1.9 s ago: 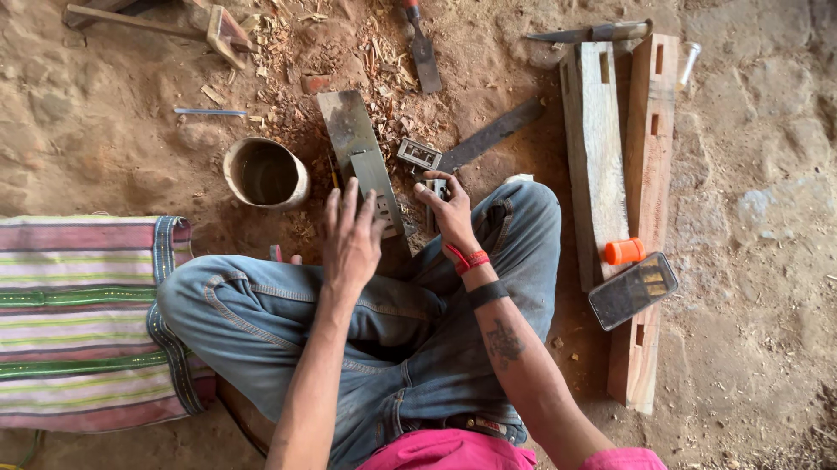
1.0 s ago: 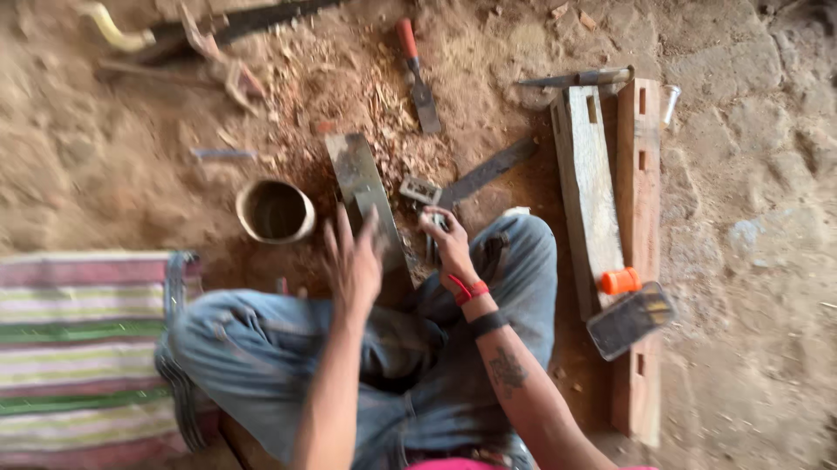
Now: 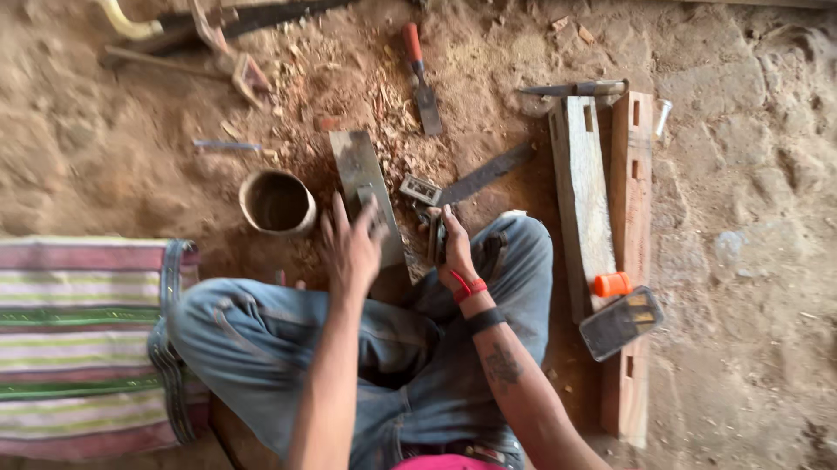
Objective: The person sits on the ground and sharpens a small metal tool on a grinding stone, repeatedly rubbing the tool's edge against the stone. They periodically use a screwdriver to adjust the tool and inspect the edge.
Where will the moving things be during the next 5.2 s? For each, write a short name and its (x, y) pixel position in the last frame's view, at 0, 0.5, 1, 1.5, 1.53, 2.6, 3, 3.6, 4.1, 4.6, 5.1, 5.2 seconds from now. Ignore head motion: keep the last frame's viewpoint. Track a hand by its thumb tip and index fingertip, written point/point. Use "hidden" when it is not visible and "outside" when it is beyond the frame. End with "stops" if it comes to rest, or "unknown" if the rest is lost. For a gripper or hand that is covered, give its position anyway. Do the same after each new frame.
slotted metal blade plate: (374, 218) (370, 215) (367, 217) (363, 220) (361, 217) (369, 194) (378, 229) (368, 198) (369, 211) (371, 213) (371, 220) (370, 200)
left hand: (387, 230)/(373, 201) (382, 229)/(369, 201) (379, 235)/(365, 206) (376, 237)/(361, 206) (374, 230)/(360, 200) (374, 217)/(368, 181) (387, 233)/(374, 204) (378, 212)/(364, 181) (378, 218)/(366, 188) (384, 225)/(370, 197) (383, 230)/(369, 203) (381, 211)/(367, 181)

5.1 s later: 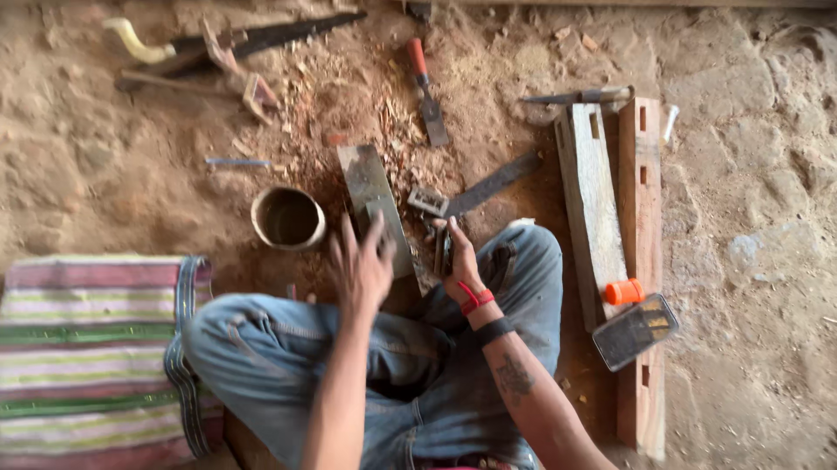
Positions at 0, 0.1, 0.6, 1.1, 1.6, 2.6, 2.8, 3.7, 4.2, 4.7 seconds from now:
slotted metal blade plate: (381, 232) (379, 212) (380, 213) (379, 213) (378, 217) (388, 265) (380, 228) (379, 214) (379, 198) (381, 216)
left hand: (393, 242)/(378, 216) (390, 223)/(376, 194) (391, 227)/(378, 197) (386, 225)/(373, 192) (385, 223)/(375, 194) (393, 271)/(383, 239) (388, 235)/(376, 207) (390, 224)/(379, 196) (387, 209)/(376, 182) (393, 225)/(380, 197)

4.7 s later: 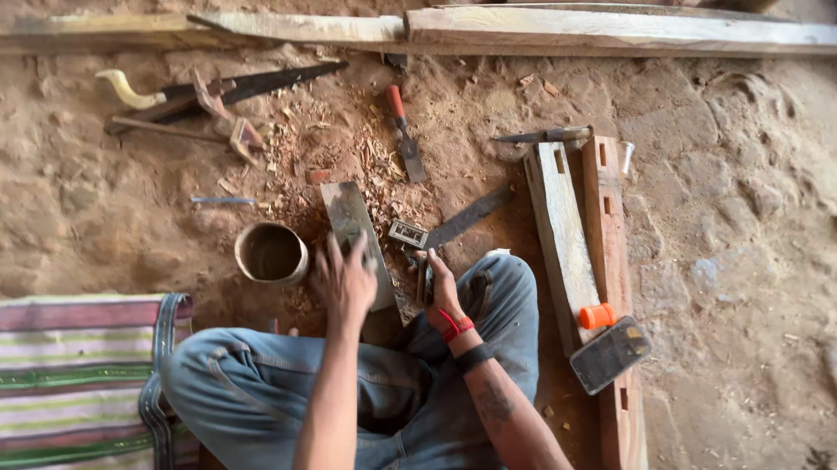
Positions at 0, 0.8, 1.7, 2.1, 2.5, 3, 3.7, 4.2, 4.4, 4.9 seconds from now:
slotted metal blade plate: (362, 251) (363, 255) (365, 264) (357, 222) (363, 232) (386, 271) (417, 272) (418, 273) (419, 273) (424, 279)
left hand: (374, 260)/(362, 233) (374, 268)/(360, 240) (379, 275)/(366, 248) (375, 245)/(346, 191) (373, 250)/(360, 211) (386, 273)/(372, 248) (419, 285)/(414, 255) (417, 279)/(413, 274) (417, 278)/(414, 274) (395, 271)/(392, 268)

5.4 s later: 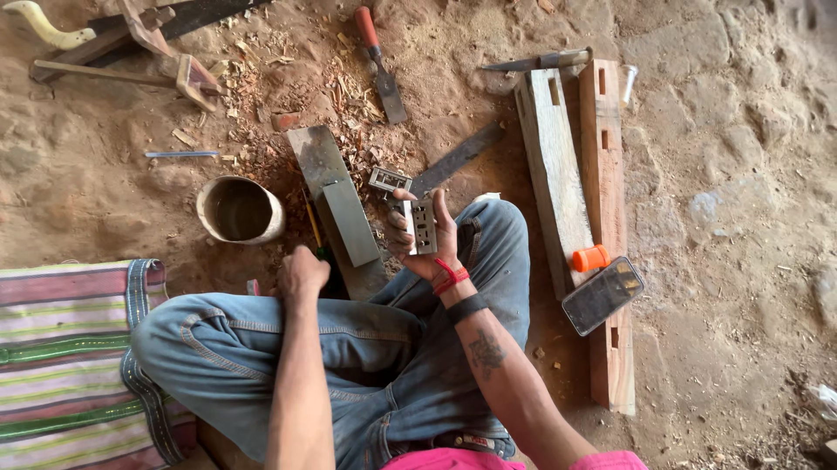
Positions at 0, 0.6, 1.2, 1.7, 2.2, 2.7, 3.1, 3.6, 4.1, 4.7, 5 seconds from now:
slotted metal blade plate: (424, 225) (424, 228) (415, 229) (411, 234) (401, 240) (404, 234) (401, 236) (425, 220) (426, 226) (398, 223) (402, 219)
metal blade-setting jig: (417, 226) (417, 229) (410, 230) (408, 235) (398, 242) (401, 236) (398, 237) (420, 222) (420, 225) (397, 224) (400, 220)
green and yellow screwdriver: (316, 240) (313, 234) (369, 278) (354, 271) (315, 275) (322, 278) (334, 286) (359, 312) (376, 306) (354, 313) (367, 310)
left hand: (319, 260)/(312, 256) (303, 247)/(293, 240) (331, 299)/(327, 287) (316, 283)/(316, 279) (299, 266)/(293, 247) (304, 274)/(299, 252) (314, 290)/(313, 268) (338, 319)/(338, 296) (349, 316)/(351, 295) (319, 313)/(324, 300) (324, 306)/(319, 281)
right hand: (442, 189)/(398, 194) (441, 190)/(399, 198) (432, 190)/(392, 196) (417, 195)/(382, 204) (399, 207)/(372, 218) (408, 201)/(378, 212) (404, 202)/(375, 213) (444, 192)/(405, 189) (429, 207)/(409, 192) (384, 239)/(383, 214) (384, 233)/(384, 208)

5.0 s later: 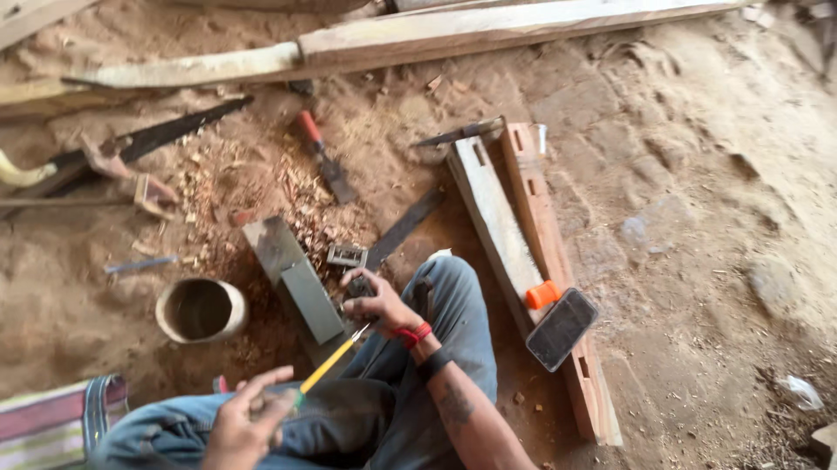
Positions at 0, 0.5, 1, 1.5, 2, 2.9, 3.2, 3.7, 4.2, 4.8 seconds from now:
slotted metal blade plate: (362, 291) (352, 296) (356, 304) (362, 292) (363, 274) (363, 270) (357, 276) (362, 272) (368, 263) (369, 263)
metal blade-setting jig: (361, 292) (352, 297) (359, 305) (365, 292) (365, 275) (366, 271) (363, 278) (366, 274) (372, 264) (373, 264)
green and yellow screwdriver: (307, 385) (314, 393) (300, 397) (267, 392) (337, 354) (329, 343) (327, 354) (348, 370) stops
left hand: (294, 393)/(288, 368) (306, 412)/(308, 384) (291, 411)/(300, 388) (260, 411)/(272, 384) (343, 375)/(338, 348) (328, 369)/(323, 345) (326, 377)/(322, 358) (339, 383)/(357, 372) (339, 387)/(342, 363) (350, 384)/(347, 360)
right hand: (346, 308)/(344, 284) (341, 312)/(339, 289) (370, 264)/(330, 281) (368, 265)/(350, 268) (359, 279)/(366, 261) (358, 279)/(366, 263) (362, 287)/(368, 267) (355, 278)/(366, 263) (366, 269)/(382, 261) (368, 269)/(377, 256)

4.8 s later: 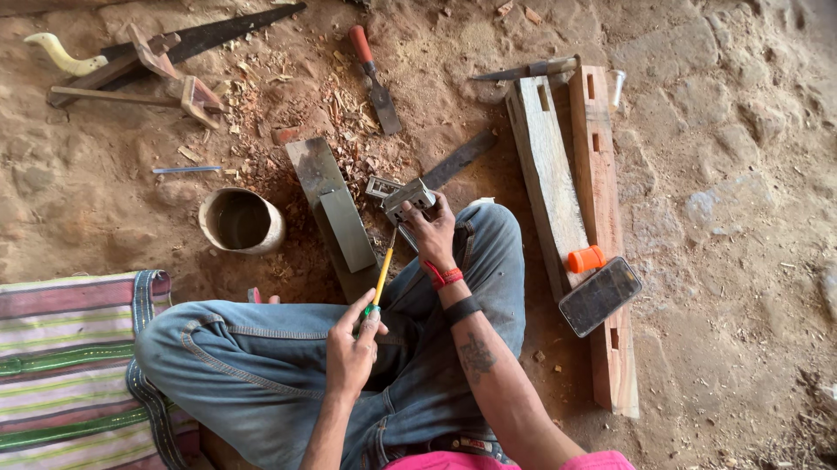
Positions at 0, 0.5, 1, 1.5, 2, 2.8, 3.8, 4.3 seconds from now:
slotted metal blade plate: (408, 200) (397, 205) (402, 198) (399, 198) (402, 201) (379, 220) (322, 246) (313, 248)
metal blade-setting jig: (412, 201) (403, 206) (410, 200) (407, 199) (406, 202) (385, 219) (392, 210) (397, 207)
green and yellow screwdriver: (377, 295) (361, 290) (379, 292) (374, 293) (309, 264) (312, 227) stops
left hand: (377, 314)/(376, 291) (361, 305)/(355, 287) (351, 301)/(374, 295) (345, 297)/(372, 304) (315, 269)/(316, 259) (373, 244)/(358, 214) (320, 256)/(312, 249) (314, 255)/(305, 251)
right hand: (407, 205)/(417, 194) (392, 216)/(402, 202) (397, 208)/(407, 195) (394, 209)/(403, 196) (402, 202)/(410, 190) (372, 228)/(379, 213) (392, 206)/(403, 191) (406, 191)/(406, 174)

